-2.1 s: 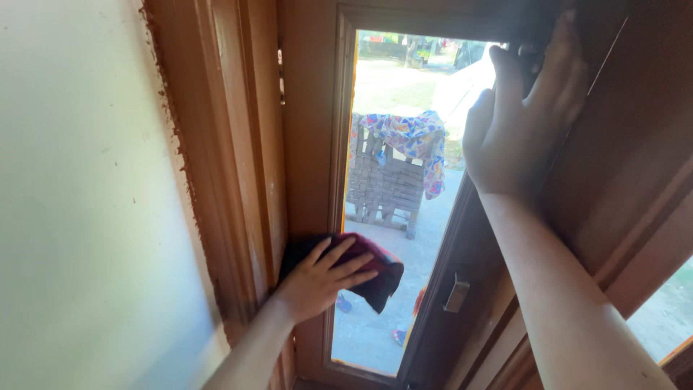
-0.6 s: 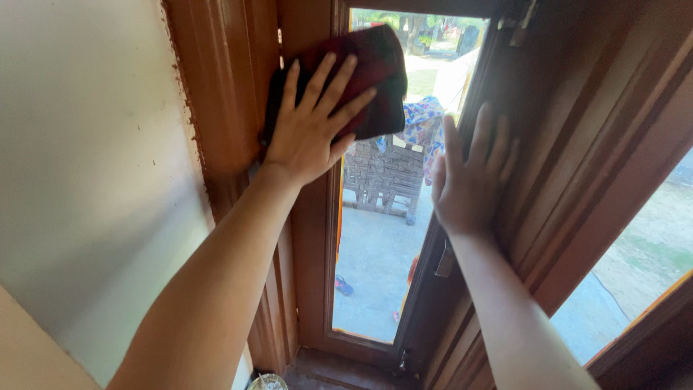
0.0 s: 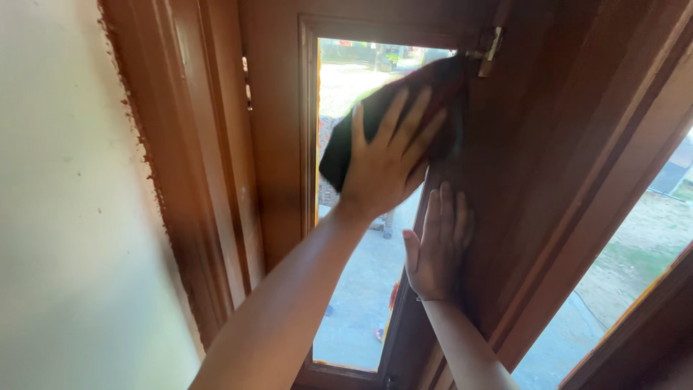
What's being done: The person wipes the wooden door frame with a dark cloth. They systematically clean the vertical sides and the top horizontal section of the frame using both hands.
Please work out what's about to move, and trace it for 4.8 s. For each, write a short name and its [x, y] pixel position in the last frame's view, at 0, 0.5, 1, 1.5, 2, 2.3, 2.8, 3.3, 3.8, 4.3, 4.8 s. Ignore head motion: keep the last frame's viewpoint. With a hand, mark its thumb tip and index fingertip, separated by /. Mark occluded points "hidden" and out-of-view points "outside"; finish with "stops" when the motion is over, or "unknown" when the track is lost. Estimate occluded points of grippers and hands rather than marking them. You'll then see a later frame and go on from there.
dark red and black cloth: [395, 121] [349, 285] [359, 168] [340, 92] [336, 204] [346, 272] [361, 113] [370, 128] [337, 255] [331, 114] [380, 184]
left hand: [430, 164]/[442, 112] [340, 301]/[376, 289] [349, 202]/[395, 183] [354, 136]/[381, 97] [347, 231]/[369, 201] [347, 291]/[380, 276] [378, 155]/[404, 108] [382, 172]/[412, 128] [342, 278]/[372, 258] [354, 162]/[372, 113] [392, 227]/[418, 185]
right hand: [406, 229]/[435, 193] [401, 243]/[415, 212] [415, 259]/[407, 216] [420, 257]/[397, 227] [411, 257]/[398, 234] [412, 265]/[396, 229] [425, 266]/[399, 232] [420, 268]/[401, 235] [404, 212]/[415, 177] [408, 220]/[436, 187] [396, 223]/[436, 187]

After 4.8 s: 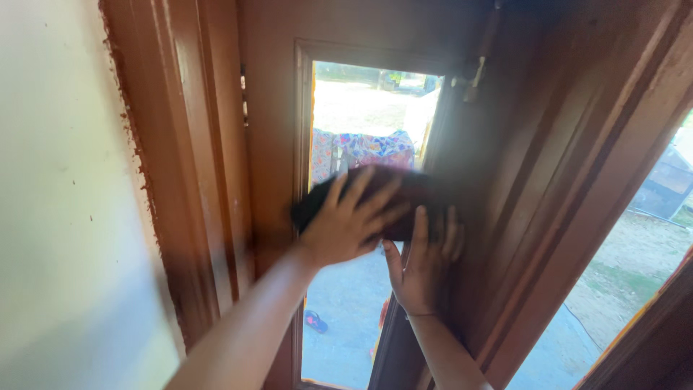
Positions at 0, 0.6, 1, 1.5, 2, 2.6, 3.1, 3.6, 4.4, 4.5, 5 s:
dark red and black cloth: [368, 204] [333, 167] [363, 199] [354, 240] [376, 157] [343, 251] [337, 146] [347, 258] [393, 120] [389, 104] [329, 122]
left hand: [380, 247]/[404, 205] [350, 209]/[379, 174] [369, 237]/[401, 207] [329, 216]/[354, 184] [296, 170]/[290, 105] [275, 172]/[289, 110] [275, 173]/[287, 115] [274, 174]/[290, 113] [270, 169]/[286, 114] [271, 168]/[287, 113] [273, 170]/[279, 122]
right hand: [383, 242]/[421, 207] [383, 246]/[414, 210] [385, 244]/[417, 212] [395, 238]/[395, 210] [395, 121]/[382, 98] [334, 256]/[309, 225] [314, 161]/[317, 109] [335, 271]/[316, 229] [401, 120]/[392, 72] [397, 107]/[388, 50] [306, 145]/[289, 87]

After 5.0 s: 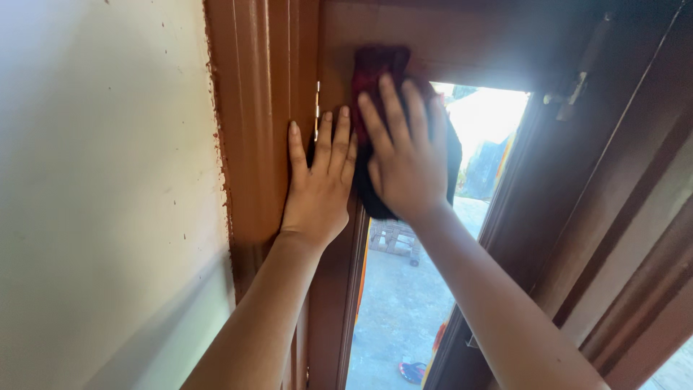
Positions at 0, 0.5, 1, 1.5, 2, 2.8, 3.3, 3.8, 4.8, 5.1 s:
dark red and black cloth: [404, 132] [401, 249] [448, 142] [466, 198] [439, 267] [414, 131] [412, 157] [397, 298] [408, 240] [418, 136]
left hand: [340, 178]/[349, 130] [344, 177]/[359, 123] [335, 181]/[359, 124] [335, 176]/[358, 123] [337, 178]/[359, 124] [341, 185]/[360, 128] [349, 184]/[362, 132] [342, 185]/[363, 131] [340, 180]/[360, 127] [340, 179]/[358, 128]
right hand: [376, 154]/[368, 96] [369, 259]/[360, 227] [409, 142]/[416, 91] [434, 199]/[456, 158] [415, 261]/[438, 228] [379, 135]/[393, 89] [373, 170]/[391, 124] [372, 309]/[363, 274] [380, 254]/[370, 213] [380, 148]/[389, 94]

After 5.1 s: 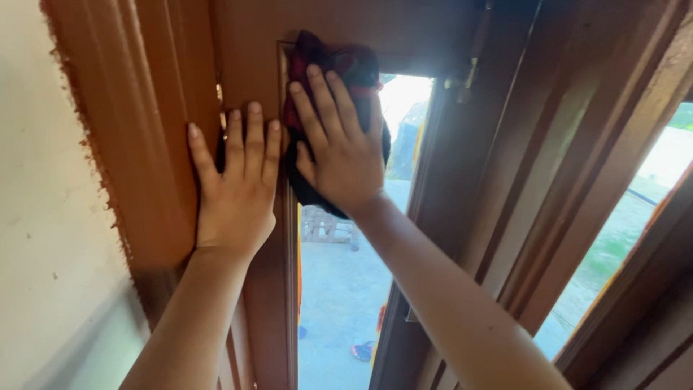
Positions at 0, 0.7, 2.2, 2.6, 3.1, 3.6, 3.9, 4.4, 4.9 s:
dark red and black cloth: [336, 125] [384, 159] [351, 232] [388, 191] [366, 104] [350, 297] [376, 151] [368, 234] [376, 210]
left hand: [261, 177]/[273, 120] [261, 177]/[272, 120] [257, 179]/[267, 120] [255, 178]/[268, 122] [262, 183]/[271, 129] [276, 190]/[274, 140] [275, 198]/[276, 148] [309, 260]/[284, 216] [307, 260]/[288, 222]
right hand: [299, 140]/[299, 82] [349, 164]/[373, 118] [318, 244]/[312, 200] [353, 197]/[364, 149] [328, 108]/[340, 56] [333, 307]/[299, 291] [360, 167]/[329, 146] [337, 239]/[345, 204] [340, 219]/[355, 177]

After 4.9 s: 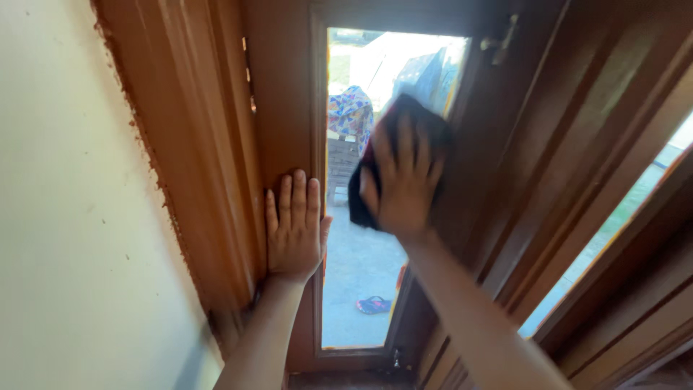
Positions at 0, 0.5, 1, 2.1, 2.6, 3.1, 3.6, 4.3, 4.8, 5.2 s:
dark red and black cloth: [401, 163] [365, 159] [360, 267] [372, 246] [388, 158] [372, 273] [372, 307] [383, 166] [371, 243] [371, 296]
left hand: [332, 215]/[312, 179] [320, 250]/[311, 205] [305, 291]/[305, 251] [306, 292]/[303, 256] [301, 296]/[303, 260] [304, 294]/[304, 257] [305, 295]/[306, 260] [309, 296]/[308, 260] [308, 287]/[306, 254] [321, 280]/[309, 244]
right hand: [364, 173]/[379, 129] [332, 177]/[338, 136] [342, 281]/[325, 252] [346, 256]/[346, 220] [349, 174]/[359, 134] [346, 279]/[345, 254] [367, 320]/[346, 294] [351, 177]/[351, 130] [339, 258]/[336, 228] [360, 301]/[343, 284]

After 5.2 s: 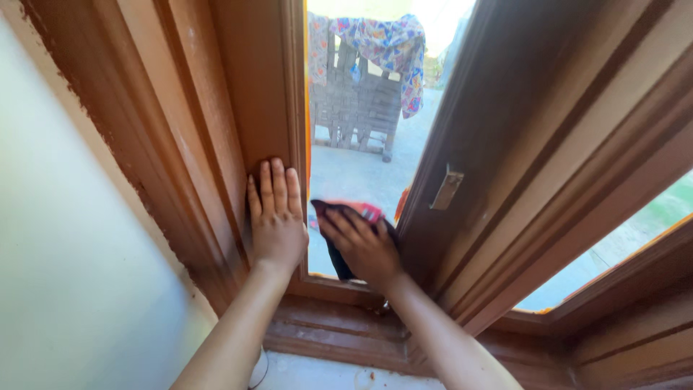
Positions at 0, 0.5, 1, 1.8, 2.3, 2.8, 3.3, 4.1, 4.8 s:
dark red and black cloth: [353, 236] [371, 140] [333, 214] [354, 132] [337, 252] [352, 139] [326, 269] [349, 166] [364, 194]
left hand: [299, 212]/[288, 170] [266, 227]/[278, 188] [272, 218]/[275, 185] stops
right hand: [341, 241]/[323, 219] [356, 160]/[328, 116] [310, 225]/[303, 192] [320, 147]/[327, 101] [323, 258]/[308, 237] [304, 154]/[319, 107] [314, 287]/[302, 259] [317, 184]/[326, 146] [353, 216]/[329, 180]

